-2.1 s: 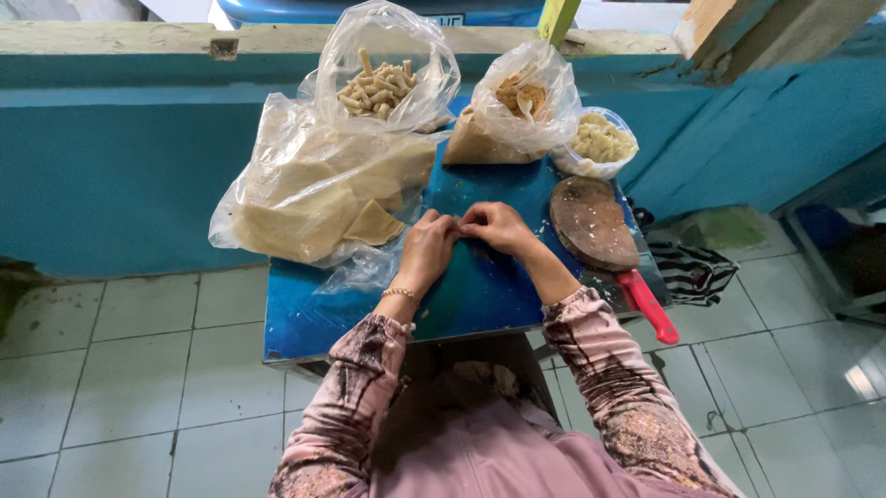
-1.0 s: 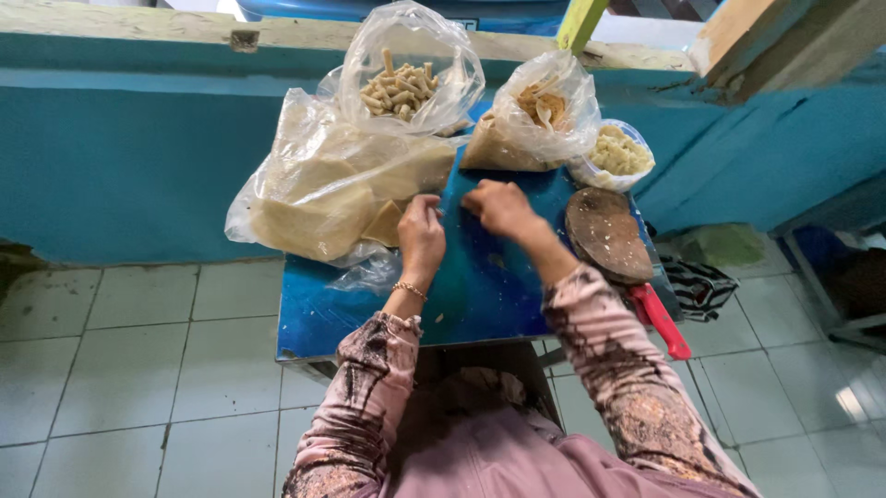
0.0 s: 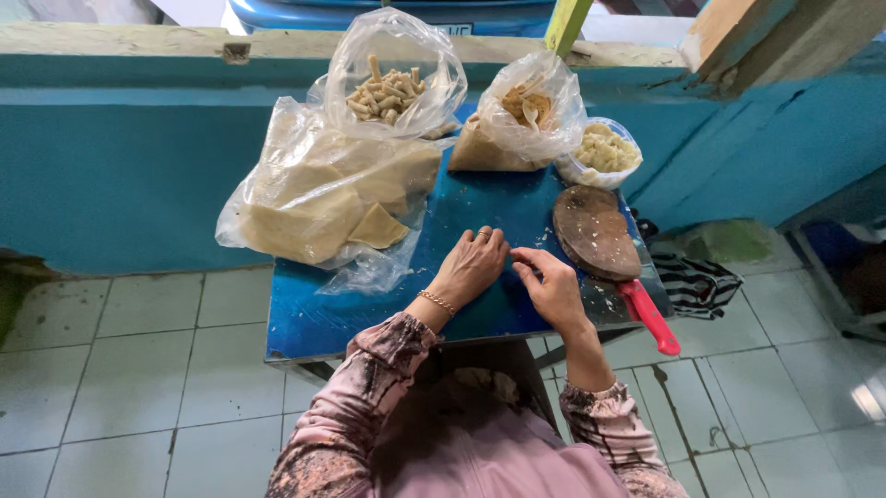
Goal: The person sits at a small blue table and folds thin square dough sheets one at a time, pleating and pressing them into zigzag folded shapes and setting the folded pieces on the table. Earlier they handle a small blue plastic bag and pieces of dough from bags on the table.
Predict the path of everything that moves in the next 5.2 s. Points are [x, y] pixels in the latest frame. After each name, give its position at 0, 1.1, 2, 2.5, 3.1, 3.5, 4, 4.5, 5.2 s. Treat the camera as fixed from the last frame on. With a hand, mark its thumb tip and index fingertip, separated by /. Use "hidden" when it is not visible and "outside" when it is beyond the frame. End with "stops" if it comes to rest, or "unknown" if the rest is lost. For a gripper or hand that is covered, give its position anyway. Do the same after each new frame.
left hand: [498, 256]/[495, 252] [450, 296]/[457, 286] [502, 260]/[493, 256] [497, 268]/[489, 263] [491, 269]/[496, 264] [501, 263]/[500, 258] [494, 259]/[490, 235] [484, 248]/[482, 243] [450, 248]/[449, 247]
right hand: [517, 265]/[515, 251] [506, 241]/[509, 238] [551, 292]/[551, 285] [547, 296]/[545, 289] [546, 294]/[545, 289] [546, 290]/[546, 285] [545, 290]/[546, 287] [543, 291]/[544, 287] [541, 286]/[543, 273]

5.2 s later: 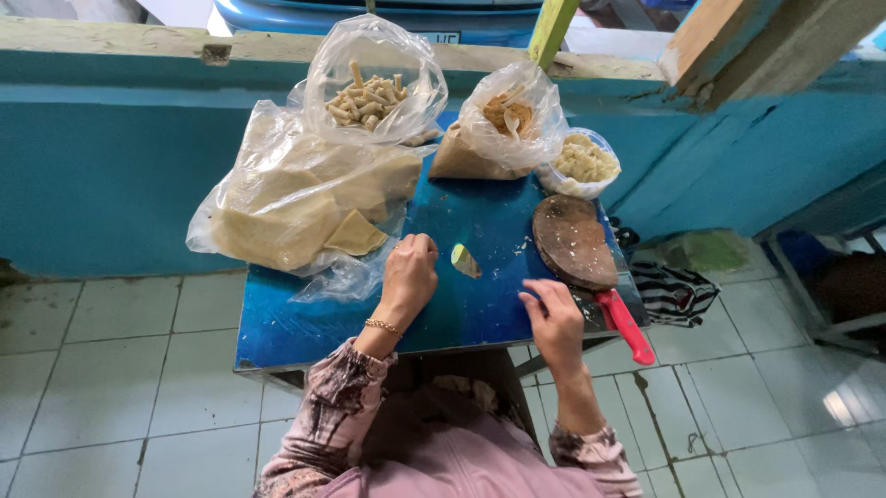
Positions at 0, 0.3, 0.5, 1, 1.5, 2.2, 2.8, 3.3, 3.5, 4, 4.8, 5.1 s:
small strip of blue plastic film: hidden hidden hidden hidden hidden [520, 191] [484, 223] hidden hidden hidden [500, 213] [480, 218]
left hand: [432, 255]/[431, 254] [437, 249]/[435, 247] [455, 251]/[439, 236] [435, 228]/[431, 224] [443, 221]/[436, 213] [449, 230]/[462, 217] [457, 217]/[457, 214] [456, 213]/[458, 208] [455, 217]/[466, 201] [459, 214]/[463, 204] [483, 218]/[473, 220] [483, 224]/[476, 228]
right hand: [521, 294]/[524, 281] [455, 254]/[448, 242] [458, 246]/[452, 236] [452, 239]/[452, 214] [452, 227]/[448, 220] [515, 188]/[523, 188] [481, 221]/[475, 214] [462, 214]/[467, 214] [468, 212]/[467, 211] [462, 220]/[480, 211] [495, 201]/[502, 204] [491, 221]/[474, 203]

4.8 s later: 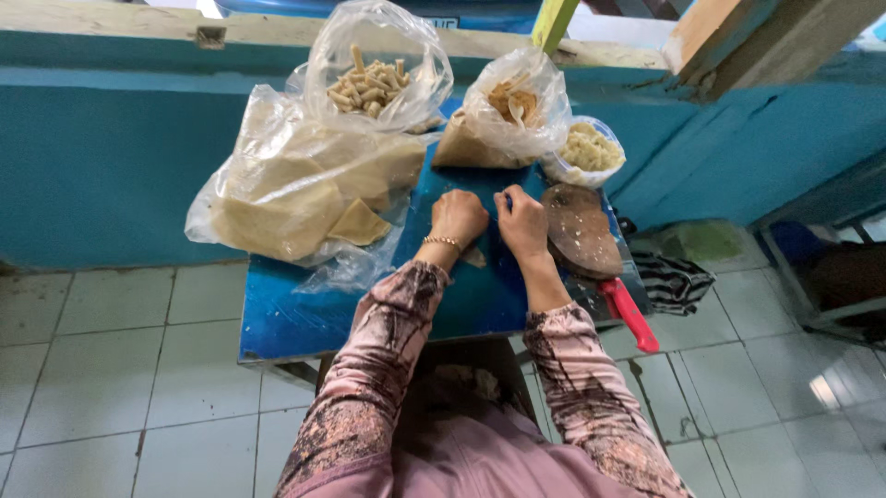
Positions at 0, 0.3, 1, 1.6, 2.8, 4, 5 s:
small strip of blue plastic film: [507, 202] [486, 208] [514, 258] [492, 264] [237, 405] stops
left hand: [484, 208]/[473, 210] [484, 214]/[476, 218] [502, 247]/[493, 246] [473, 264]/[477, 256] [310, 292]/[310, 283] [477, 277]/[483, 264] [489, 291]/[491, 280]
right hand: [496, 191]/[503, 194] [492, 210]/[475, 193] [520, 271]/[510, 259] [489, 272]/[489, 246] [492, 267]/[492, 263] [499, 275]/[494, 258] [498, 289]/[496, 281]

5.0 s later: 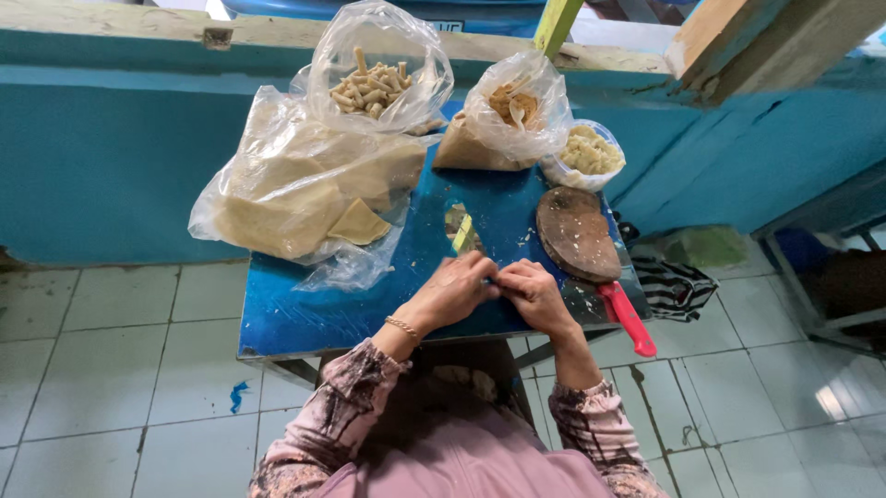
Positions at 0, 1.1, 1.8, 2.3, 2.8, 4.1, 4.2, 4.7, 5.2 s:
large piece of blue plastic film: hidden [522, 288] [531, 283] [528, 282] [537, 282] [542, 292] [547, 280] [555, 298] [535, 268]
left hand: [488, 293]/[490, 282] [512, 307]/[511, 300] [527, 300]/[517, 300] [523, 291]/[519, 291] [511, 319]/[514, 306] [527, 325]/[526, 308] [529, 318]/[530, 280] [544, 300]/[543, 294] [525, 282]/[527, 262]
right hand: [497, 292]/[496, 283] [524, 290]/[523, 293] [534, 291]/[517, 271] [521, 304]/[521, 284] [540, 281]/[538, 279] [551, 303]/[548, 304] [550, 293]/[547, 294] [558, 313]/[560, 290] [546, 255]/[541, 249]

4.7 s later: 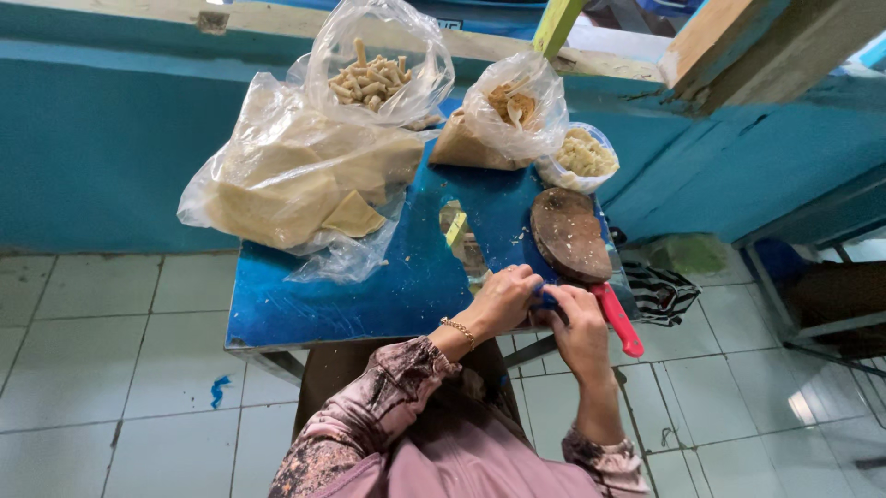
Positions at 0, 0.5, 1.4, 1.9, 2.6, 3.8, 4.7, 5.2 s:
large piece of blue plastic film: [545, 297] [526, 268] [492, 173] [470, 203] [520, 258] [416, 356] [473, 343] [469, 345]
left hand: [533, 300]/[533, 293] [516, 281]/[518, 261] [507, 217]/[497, 197] [423, 185]/[429, 168] [512, 226]/[513, 220] [411, 307]/[421, 309] [465, 353]/[474, 332] [458, 350]/[468, 331]
right hand: [548, 313]/[551, 290] [537, 255]/[533, 248] [492, 131]/[491, 142] [501, 234]/[510, 210] [525, 213]/[522, 207] [511, 338]/[506, 318] [503, 332]/[498, 321] [518, 336]/[500, 321]

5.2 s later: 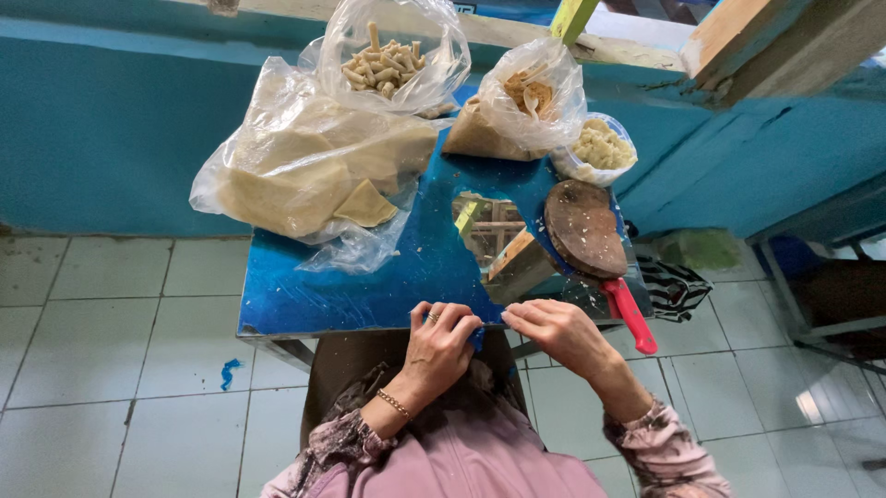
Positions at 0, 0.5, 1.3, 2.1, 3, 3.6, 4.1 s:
large piece of blue plastic film: [478, 338] [493, 335] [451, 324] [463, 314] hidden hidden hidden
left hand: [467, 342]/[477, 323] [486, 336]/[488, 311] [445, 317]/[458, 299] [459, 300]/[461, 284] [230, 294]/[253, 303] [161, 262]/[136, 250] [469, 314]/[474, 282]
right hand: [528, 330]/[510, 314] [512, 316]/[500, 304] [497, 291]/[495, 286] [474, 326]/[474, 285] [489, 306]/[489, 297] [471, 274]/[486, 222] [556, 242]/[561, 237]

